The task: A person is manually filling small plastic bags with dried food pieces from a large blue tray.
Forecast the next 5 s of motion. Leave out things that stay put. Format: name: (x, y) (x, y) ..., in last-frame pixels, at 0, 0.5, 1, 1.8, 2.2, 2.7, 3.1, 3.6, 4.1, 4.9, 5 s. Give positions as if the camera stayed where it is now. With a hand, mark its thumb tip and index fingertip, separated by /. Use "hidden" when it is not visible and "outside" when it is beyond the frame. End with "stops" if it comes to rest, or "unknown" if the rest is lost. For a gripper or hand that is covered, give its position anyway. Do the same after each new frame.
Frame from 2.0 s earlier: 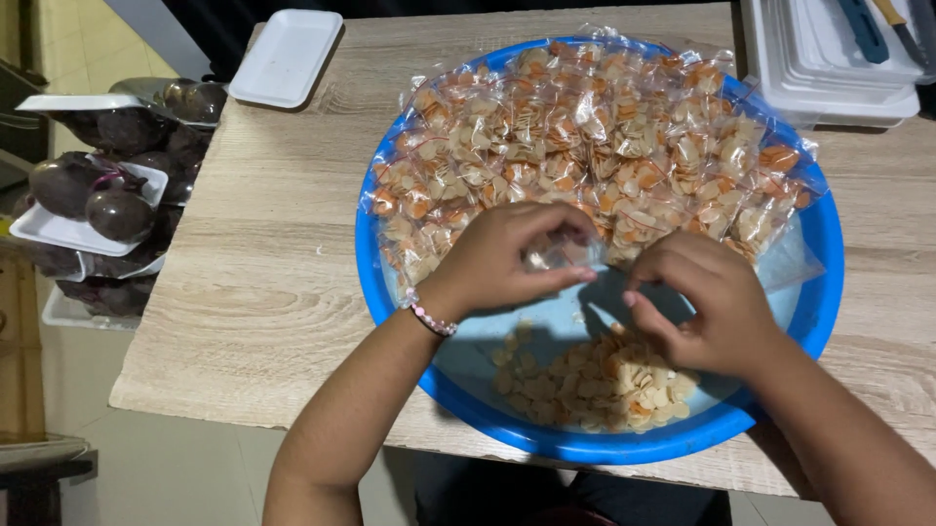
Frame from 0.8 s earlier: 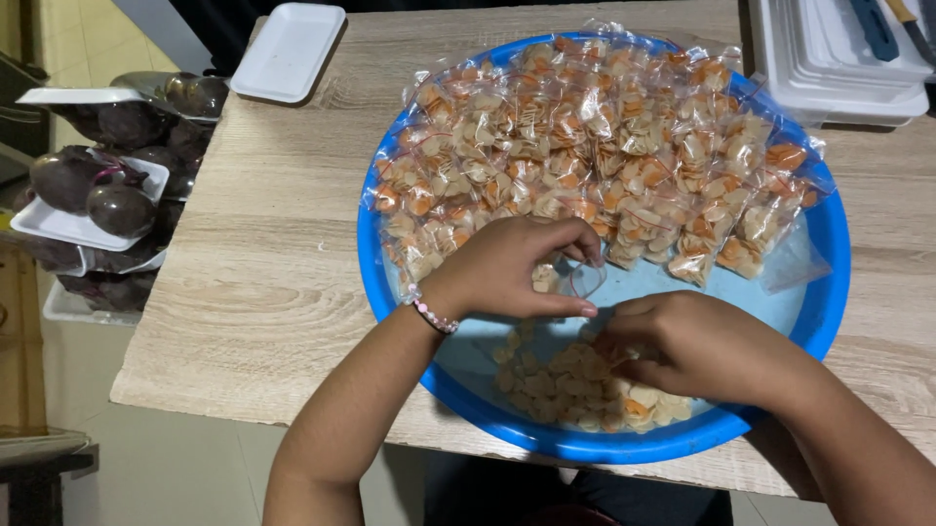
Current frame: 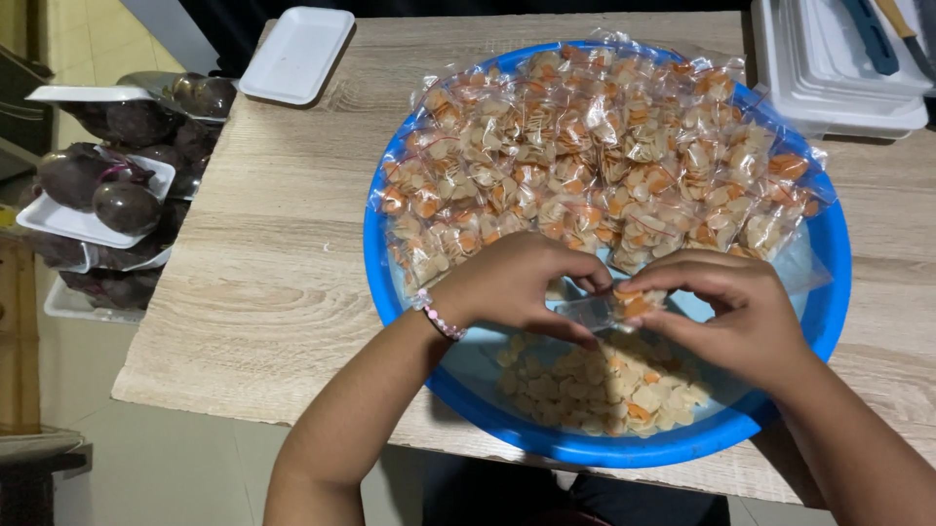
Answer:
small clear plastic bag: (581, 308) (581, 307) (576, 304) (589, 307) (559, 247) stops
handful of dried food pieces: (636, 304) (622, 308) (615, 308) hidden hidden hidden hidden hidden hidden hidden hidden
left hand: (592, 349)/(609, 302) (594, 344)/(605, 301) (598, 344)/(607, 305) (596, 342)/(606, 306) (591, 261)/(587, 218) (588, 259)/(585, 218) (590, 249)/(585, 208) (591, 252)/(588, 211) (590, 257)/(588, 215) stops
right hand: (630, 321)/(624, 288) (620, 321)/(606, 292) (615, 332)/(602, 290) (630, 301)/(620, 286) (630, 314)/(584, 286) (609, 339)/(548, 330) (523, 347)/(459, 319) (566, 375)/(501, 332) (551, 399)/(510, 351) (534, 364)/(501, 331) (532, 366)/(517, 361)

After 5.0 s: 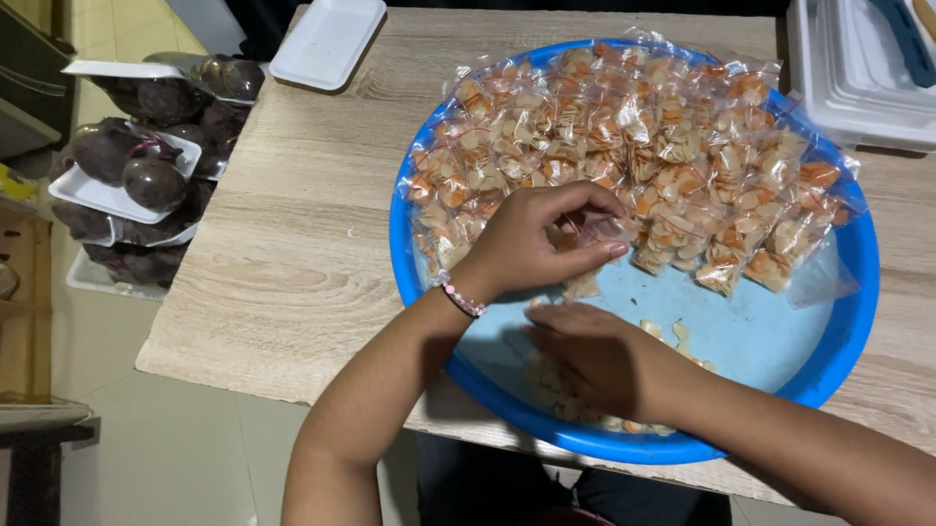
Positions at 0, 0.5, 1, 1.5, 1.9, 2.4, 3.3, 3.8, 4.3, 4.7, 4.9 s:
small clear plastic bag: (592, 240) (589, 244) (592, 248) (602, 286) (619, 332) (618, 328) (617, 328) (604, 276) (592, 239) (592, 245) (595, 248)
handful of dried food pieces: hidden hidden (665, 377) (653, 348) (664, 336) (649, 328) (637, 337) hidden hidden hidden hidden
left hand: (619, 252)/(622, 217) (621, 257)/(623, 222) (622, 262)/(626, 230) (626, 321)/(641, 281) (626, 363)/(640, 324) (624, 362)/(622, 324) (625, 365)/(628, 325) (631, 301)/(645, 267) (625, 259)/(626, 215) (627, 259)/(626, 218) (630, 262)/(631, 223)
right hand: (553, 358)/(538, 352) (692, 369)/(666, 321) (663, 405)/(642, 375) (655, 369)/(637, 348) (670, 336)/(659, 320) (652, 330)/(638, 313) (650, 336)/(636, 313) (713, 293)/(679, 283) (642, 348)/(591, 330) (582, 358)/(537, 331) (550, 357)/(517, 334)

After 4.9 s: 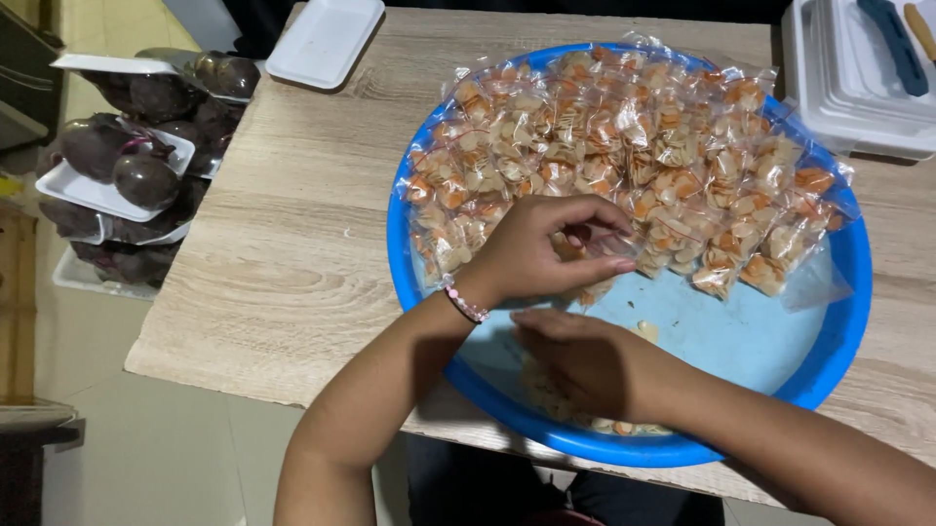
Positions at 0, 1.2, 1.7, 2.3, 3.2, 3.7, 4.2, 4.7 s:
small clear plastic bag: (597, 253) (590, 257) (592, 253) (604, 276) (612, 330) (616, 332) (617, 326) (610, 321)
handful of dried food pieces: hidden hidden hidden (639, 376) (658, 327) (671, 328) (649, 334) hidden
left hand: (632, 267)/(633, 228) (624, 275)/(631, 241) (624, 274)/(632, 240) (621, 314)/(635, 273) (619, 365)/(610, 331) (625, 364)/(621, 330) (622, 354)/(627, 328) (627, 352)/(632, 331)
right hand: (548, 361)/(516, 338) (575, 390)/(535, 398) (608, 365)/(575, 340) (617, 386)/(597, 382) (643, 341)/(627, 315) (647, 345)/(634, 316) (632, 354)/(633, 322) (645, 363)/(616, 323)

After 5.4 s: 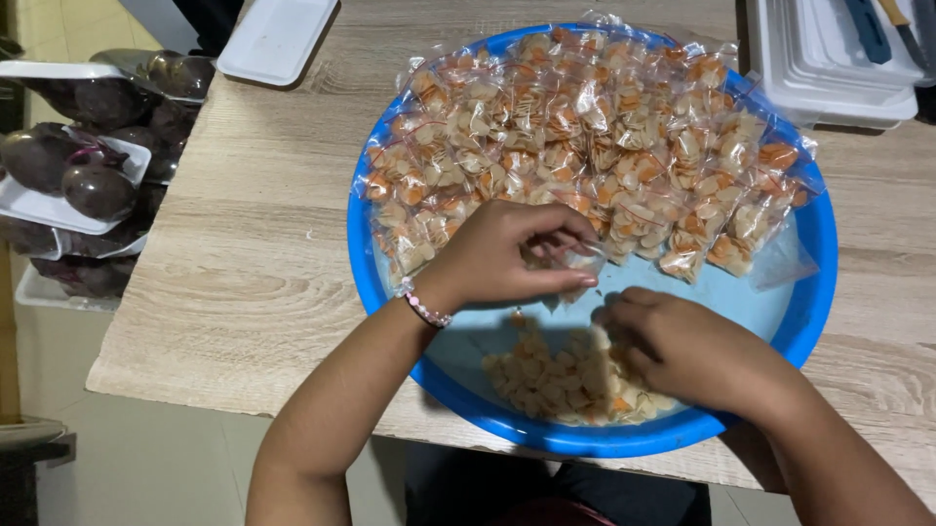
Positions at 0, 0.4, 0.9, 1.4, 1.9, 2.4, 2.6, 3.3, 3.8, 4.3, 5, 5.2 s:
small clear plastic bag: (570, 266) (578, 266) (578, 312) (580, 327) (575, 327) (580, 326) (577, 324) (565, 254) (573, 271) (567, 284) (589, 248) (586, 252)
handful of dried food pieces: hidden (612, 376) (614, 341) hidden hidden hidden hidden hidden hidden hidden hidden hidden
left hand: (589, 288)/(594, 245) (589, 303)/(596, 259) (578, 339)/(601, 306) (584, 357)/(598, 322) (584, 362)/(597, 326) (587, 361)/(592, 325) (586, 361)/(598, 324) (585, 286)/(585, 244) (582, 307)/(592, 264) (589, 315)/(585, 280) (630, 236)/(585, 231) (628, 241)/(592, 221)
right hand: (626, 346)/(593, 329) (603, 390)/(595, 400) (615, 351)/(604, 324) (606, 349)/(596, 320) (610, 345)/(586, 328) (637, 332)/(592, 320) (612, 333)/(586, 323) (589, 382)/(549, 363) (586, 393)/(560, 396) (574, 397)/(561, 397) (576, 400)/(567, 390) (594, 383)/(585, 377)

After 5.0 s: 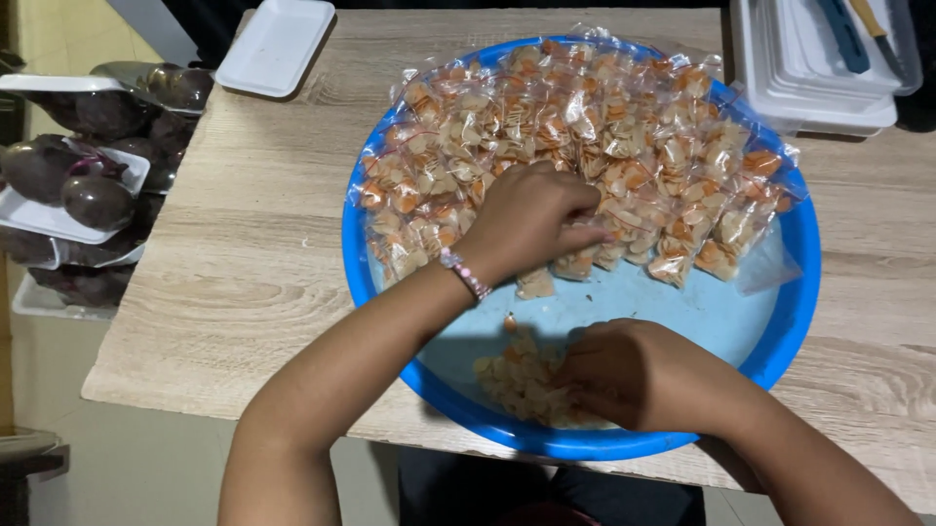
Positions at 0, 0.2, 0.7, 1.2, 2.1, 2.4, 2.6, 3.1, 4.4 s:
small clear plastic bag: (768, 263) (768, 263) (762, 267) (762, 264) (573, 269) (590, 287) (602, 295) (590, 299) (607, 267)
left hand: (616, 242)/(572, 238) (614, 247)/(580, 228) (620, 226)/(586, 209) (568, 237)/(562, 240) (570, 260)/(580, 240) (608, 336)/(620, 248) (610, 333)/(622, 268) (606, 327)/(617, 263) (595, 304)/(563, 307)
right hand: (564, 403)/(556, 393) (581, 385)/(572, 380) (774, 252)/(775, 230) (804, 269)/(785, 231) (601, 284)/(593, 267) (590, 304)/(596, 298) (588, 312)/(602, 303) (593, 311)/(591, 308) (595, 294)/(597, 311)

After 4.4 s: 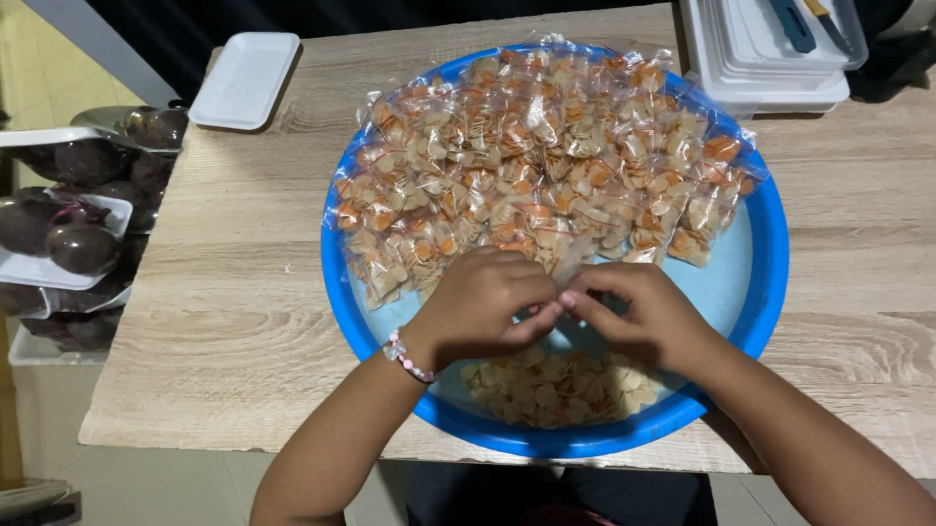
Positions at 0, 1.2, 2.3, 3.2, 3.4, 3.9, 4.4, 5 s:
small clear plastic bag: (570, 270) (566, 317) (537, 298) (534, 304) (533, 297) (534, 319) stops
handful of dried food pieces: hidden hidden hidden hidden (561, 361) (578, 314) (583, 306) (575, 309)
left hand: (564, 307)/(535, 312) (583, 335)/(575, 300) (561, 329)/(551, 277) (562, 332)/(553, 283) (558, 318)/(549, 273) (564, 347)/(558, 309) (562, 337)/(547, 298) (561, 341)/(545, 306)
right hand: (565, 297)/(570, 313) (566, 316)/(597, 347) (576, 400)/(539, 394) (564, 380)/(548, 377) (567, 370)/(552, 352) (569, 318)/(558, 302) (577, 313)/(563, 294) (572, 321)/(555, 298)

